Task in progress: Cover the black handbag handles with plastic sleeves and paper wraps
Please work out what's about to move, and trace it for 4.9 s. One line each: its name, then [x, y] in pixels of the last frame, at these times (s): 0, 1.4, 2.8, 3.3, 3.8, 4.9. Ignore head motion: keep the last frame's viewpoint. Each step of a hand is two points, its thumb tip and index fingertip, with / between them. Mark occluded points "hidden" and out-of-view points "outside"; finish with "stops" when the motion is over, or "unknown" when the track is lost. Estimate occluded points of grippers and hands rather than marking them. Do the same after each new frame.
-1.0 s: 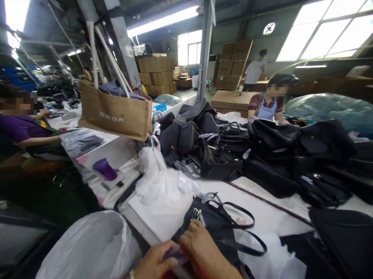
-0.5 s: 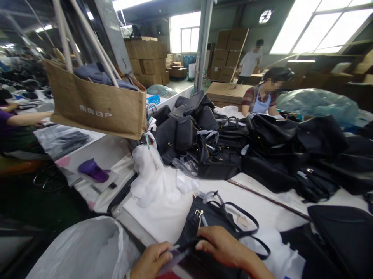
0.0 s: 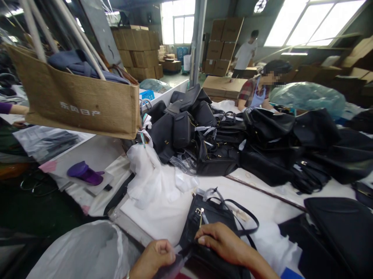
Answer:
black handbag with gold zipper: [209, 229] [213, 232] [219, 239] [220, 231] [212, 228] [220, 224]
clear plastic handle sleeve: [174, 262] hidden [189, 267] [191, 252] [177, 234] [199, 208]
right hand: [201, 238]/[198, 245] [198, 267]/[192, 248] [211, 276]/[205, 273] [205, 266]/[202, 254] [197, 235]/[198, 234] [208, 207]/[210, 209]

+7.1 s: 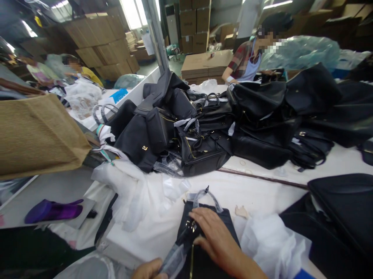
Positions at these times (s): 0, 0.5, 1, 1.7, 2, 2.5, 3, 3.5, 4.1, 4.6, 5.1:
black handbag with gold zipper: [205, 250] [204, 247] [206, 248] [211, 244] [213, 240] [215, 231] [216, 230] [216, 230] [215, 231] [215, 235] [215, 263]
clear plastic handle sleeve: hidden hidden [177, 251] [184, 238] [190, 229] [193, 220] [195, 220] [196, 218] [203, 216] [207, 215] [206, 233]
right hand: [197, 241]/[189, 218] [196, 236]/[188, 227] [188, 232]/[187, 235] [192, 224]/[192, 226] [196, 216]/[195, 216] [206, 205]/[207, 201] [209, 208]/[208, 211] [209, 208]/[208, 210] [205, 211]/[205, 211] [212, 209]/[212, 212] [211, 224]/[210, 228]

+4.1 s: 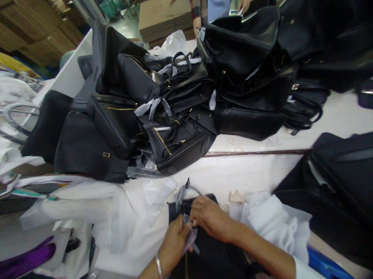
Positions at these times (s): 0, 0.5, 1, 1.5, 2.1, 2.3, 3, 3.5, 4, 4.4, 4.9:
black handbag with gold zipper: [207, 250] [208, 251] outside outside outside outside outside outside outside outside outside
clear plastic handle sleeve: [190, 231] [196, 225] [199, 246] outside outside [204, 278] outside outside outside outside outside
left hand: [192, 221]/[193, 226] [199, 217]/[200, 220] [201, 234]/[202, 237] [204, 272]/[205, 272] [204, 269]/[205, 269] [205, 266]/[207, 266] outside outside outside outside outside
right hand: [192, 223]/[193, 223] [201, 216]/[201, 220] [202, 235]/[202, 238] [208, 273]/[205, 277] [212, 277]/[205, 278] [215, 275]/[206, 272] outside [191, 276]/outside [193, 257]/[191, 257] [197, 255]/[193, 256] outside/[203, 277]

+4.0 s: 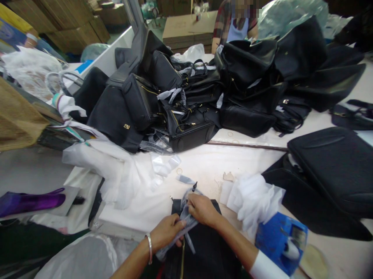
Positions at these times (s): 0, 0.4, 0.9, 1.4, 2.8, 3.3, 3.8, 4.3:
clear plastic handle sleeve: [185, 225] [190, 219] [190, 220] [190, 220] [189, 218] [189, 218] [186, 217] [184, 224]
left hand: [186, 221]/[183, 228] [196, 224]/[193, 226] [196, 217]/[194, 226] [194, 215]/[195, 224] [193, 219]/[189, 227] [193, 220]/[190, 225] [190, 221]/[187, 230] [186, 229]/[181, 235]
right hand: [192, 206]/[190, 206] [196, 202]/[192, 203] [200, 221]/[199, 217] [203, 215]/[200, 218] [208, 204]/[204, 204] [205, 207]/[201, 207] [197, 201]/[196, 202] [194, 202]/[190, 202]

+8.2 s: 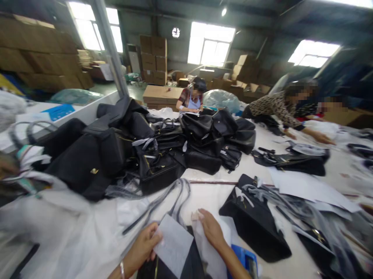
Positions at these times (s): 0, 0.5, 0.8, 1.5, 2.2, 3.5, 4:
black handbag with gold zipper: [178, 262] outside outside outside [160, 278] outside outside
white paper wrap sheet: [173, 244] [183, 248] [173, 257] outside outside outside outside
left hand: [164, 235]/[159, 242] [148, 271]/[144, 272] outside outside/[133, 256] [125, 271]/[140, 260] [129, 258]/[138, 250] [132, 257]/[133, 244]
right hand: [202, 222]/[198, 214] [187, 243]/[182, 236] unknown

